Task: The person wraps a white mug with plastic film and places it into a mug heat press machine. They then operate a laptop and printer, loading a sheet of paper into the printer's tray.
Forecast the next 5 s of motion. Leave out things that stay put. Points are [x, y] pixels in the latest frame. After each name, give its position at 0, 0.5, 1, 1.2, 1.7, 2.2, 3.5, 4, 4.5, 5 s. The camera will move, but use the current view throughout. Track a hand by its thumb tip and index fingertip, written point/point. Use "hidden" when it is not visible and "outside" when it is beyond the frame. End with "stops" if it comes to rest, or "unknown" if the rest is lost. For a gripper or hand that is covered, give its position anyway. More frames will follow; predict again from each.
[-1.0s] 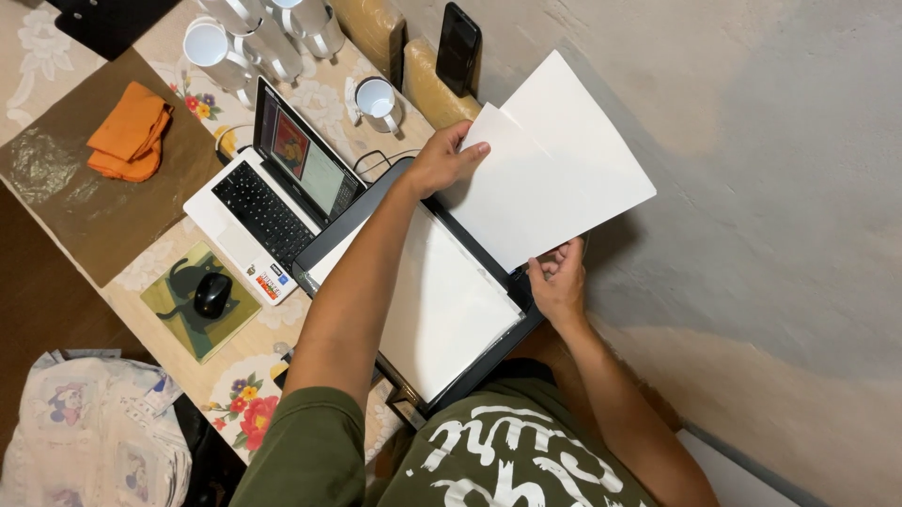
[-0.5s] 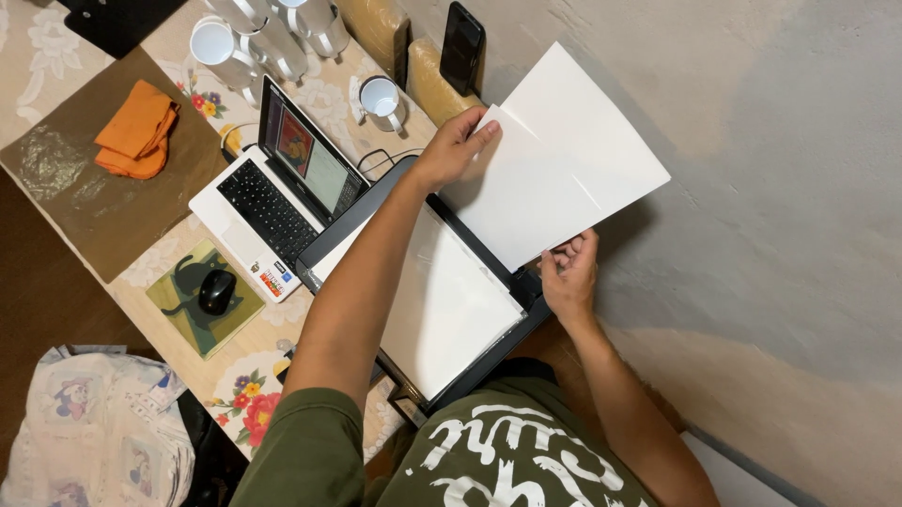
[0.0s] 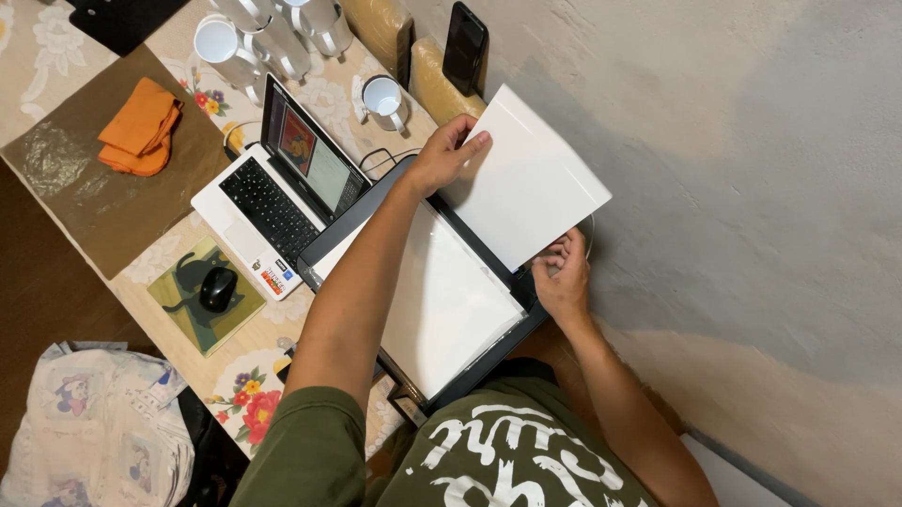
left hand: [489, 136]/[487, 136] [476, 136]/[480, 137] [493, 135]/[492, 81] [494, 139]/[514, 104] [477, 140]/[482, 126] [464, 159]/[466, 147] [422, 185]/[436, 173] [422, 185]/[432, 177] [423, 191]/[435, 180] [443, 170]/[446, 165]
right hand: [541, 260]/[563, 224] [547, 243]/[549, 237] [572, 210]/[610, 175] [561, 205]/[575, 173] [569, 226]/[580, 215] [548, 240]/[562, 228] [519, 279]/[530, 265] [518, 277]/[529, 267] [518, 276]/[527, 267] [528, 260]/[534, 255]

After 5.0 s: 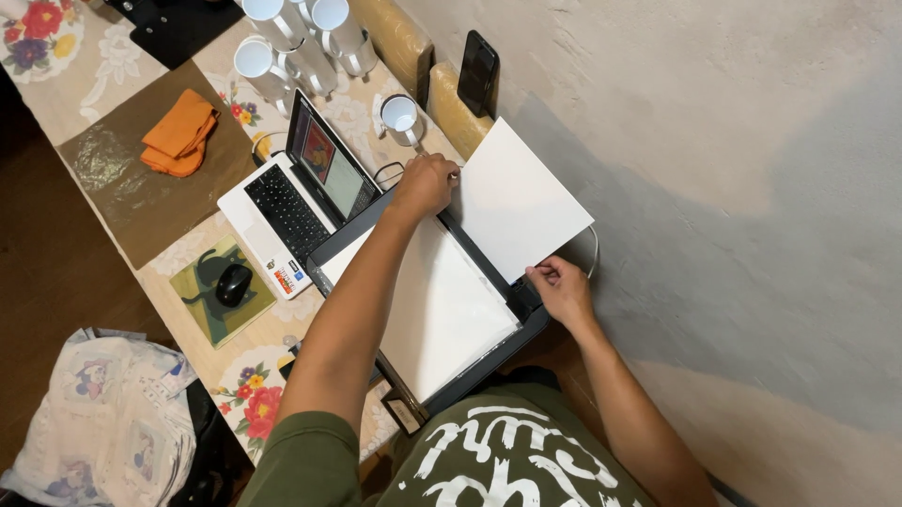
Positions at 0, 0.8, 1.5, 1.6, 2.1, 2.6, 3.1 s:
left hand: [452, 182]/[455, 178] [449, 180]/[449, 169] [289, 375]/[291, 368] [271, 404]/[274, 397] outside [291, 485]/[289, 461] [249, 460]/[255, 446]
right hand: [529, 273]/[536, 269] [544, 261]/[551, 256] [502, 317]/[497, 319] [442, 362]/[438, 364] [289, 496]/[294, 492] [316, 491]/[318, 477] [276, 485]/[290, 478]

